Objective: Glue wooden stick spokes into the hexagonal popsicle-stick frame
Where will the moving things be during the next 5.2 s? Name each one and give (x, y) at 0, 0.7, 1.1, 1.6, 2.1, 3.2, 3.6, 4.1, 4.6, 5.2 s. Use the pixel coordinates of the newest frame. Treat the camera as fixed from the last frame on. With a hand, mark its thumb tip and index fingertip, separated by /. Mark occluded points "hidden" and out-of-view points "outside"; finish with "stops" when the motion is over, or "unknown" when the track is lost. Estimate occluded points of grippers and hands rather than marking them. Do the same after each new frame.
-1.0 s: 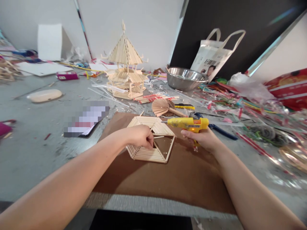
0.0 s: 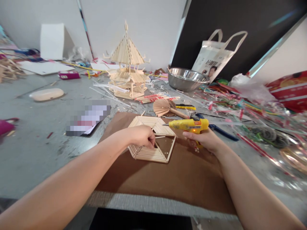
yellow hot glue gun: (191, 126) (190, 126) (190, 127) (190, 127) (188, 122) (191, 120) (182, 113) stops
hexagonal wooden stick frame: (152, 139) (152, 138) (152, 139) (152, 139) (152, 139) (149, 137) (148, 137) (148, 136) (148, 132) (150, 132)
left hand: (152, 148)/(153, 148) (153, 150)/(152, 148) (151, 149)/(152, 148) (153, 151)/(152, 149) (154, 153)/(155, 150) (159, 148)/(158, 146) (158, 147)/(157, 146) (160, 145)/(157, 146) (162, 146)/(158, 147) (163, 144)/(159, 146)
right hand: (183, 134)/(182, 130) (182, 133)/(185, 132) (183, 135)/(183, 132) (182, 135)/(183, 132) (180, 130)/(181, 134) (192, 120)/(186, 118) (182, 111)/(178, 118) (170, 132)/(177, 141) (170, 128)/(172, 123) (173, 128)/(174, 122)

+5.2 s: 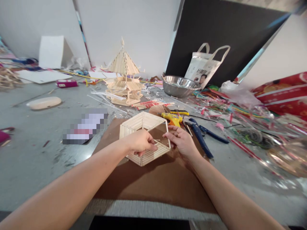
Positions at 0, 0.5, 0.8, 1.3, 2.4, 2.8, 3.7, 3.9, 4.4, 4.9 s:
hexagonal wooden stick frame: (145, 137) (145, 137) (145, 137) (145, 137) (144, 137) (144, 137) (144, 140) (141, 142) (142, 144) (143, 145)
left hand: (158, 149)/(154, 151) (158, 149)/(154, 151) (157, 146)/(154, 152) (158, 147)/(154, 153) (147, 151)/(150, 153) (147, 151)/(150, 152) (152, 147)/(151, 151) (151, 148)/(148, 153) stops
right hand: (166, 133)/(168, 128) (166, 133)/(168, 129) (167, 133)/(168, 129) (165, 136)/(167, 128) (165, 136)/(166, 130) (164, 136)/(166, 130) (161, 139)/(165, 129) (157, 143)/(163, 129) (156, 143)/(156, 136) (155, 146)/(155, 138)

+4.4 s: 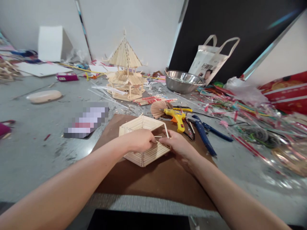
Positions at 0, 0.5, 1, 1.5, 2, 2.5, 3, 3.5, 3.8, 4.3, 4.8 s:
hexagonal wooden stick frame: (144, 140) (145, 141) (145, 141) (145, 141) (145, 141) (145, 140) (145, 140) (150, 130) (175, 108) (170, 109) (169, 110)
left hand: (153, 146)/(152, 150) (154, 146)/(152, 151) (151, 146)/(149, 152) (155, 149)/(153, 153) (157, 154)/(154, 154) (157, 154)/(153, 156) (149, 152)/(148, 155) (156, 132)/(157, 133) (150, 109)/(147, 106) (167, 127)/(165, 119) (166, 125)/(164, 119)
right hand: (159, 139)/(159, 132) (158, 142)/(158, 135) (158, 144)/(159, 135) (158, 143)/(160, 136) (158, 144)/(160, 137) (158, 145)/(161, 137) (159, 145)/(161, 137) (165, 137)/(168, 130) (184, 124)/(189, 120) (179, 127)/(186, 123) (179, 128)/(185, 124)

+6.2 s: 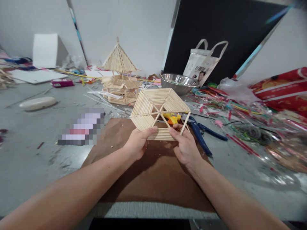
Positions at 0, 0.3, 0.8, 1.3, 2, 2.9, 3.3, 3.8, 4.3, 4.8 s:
hexagonal wooden stick frame: (160, 114) (159, 114) (160, 114) (161, 114) (159, 114) (148, 124) (145, 131) stops
left hand: (157, 128)/(156, 123) (155, 125)/(157, 124) (157, 128)/(157, 125) (158, 130)/(157, 125) (155, 124)/(156, 124) (121, 104)/(122, 106) (153, 137)/(149, 142) (158, 146)/(151, 151) stops
right hand: (171, 129)/(175, 127) (174, 125)/(174, 126) (170, 130)/(173, 126) (169, 130)/(175, 128) (175, 124)/(171, 126) (164, 131)/(161, 131) (161, 133)/(158, 135) (158, 142)/(159, 136) stops

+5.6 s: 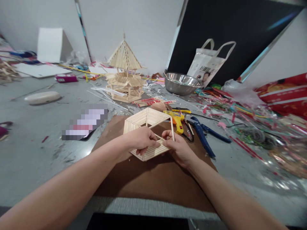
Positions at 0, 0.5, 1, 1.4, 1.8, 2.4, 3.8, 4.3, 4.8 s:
hexagonal wooden stick frame: (149, 132) (144, 137) (140, 139) stops
left hand: (161, 145)/(156, 150) (150, 127)/(147, 126) unknown
right hand: (162, 142)/(164, 136) (160, 140)/(162, 150) (147, 147)/(146, 148) (139, 149)/(139, 150) (139, 148)/(141, 150) (140, 148)/(140, 152) (148, 144)/(148, 147) (145, 147)/(146, 147) (145, 147)/(146, 147)

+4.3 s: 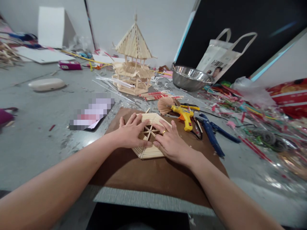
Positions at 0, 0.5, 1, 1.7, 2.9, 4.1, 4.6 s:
hexagonal wooden stick frame: (151, 134) (151, 134) (151, 134) (151, 134) (152, 134) (150, 131) (148, 124)
right hand: (154, 142)/(155, 142) (154, 142)/(154, 142) (166, 129)/(165, 132) (158, 144)/(158, 144) (168, 130)/(166, 133) (177, 148)/(170, 149) (169, 140)/(162, 131)

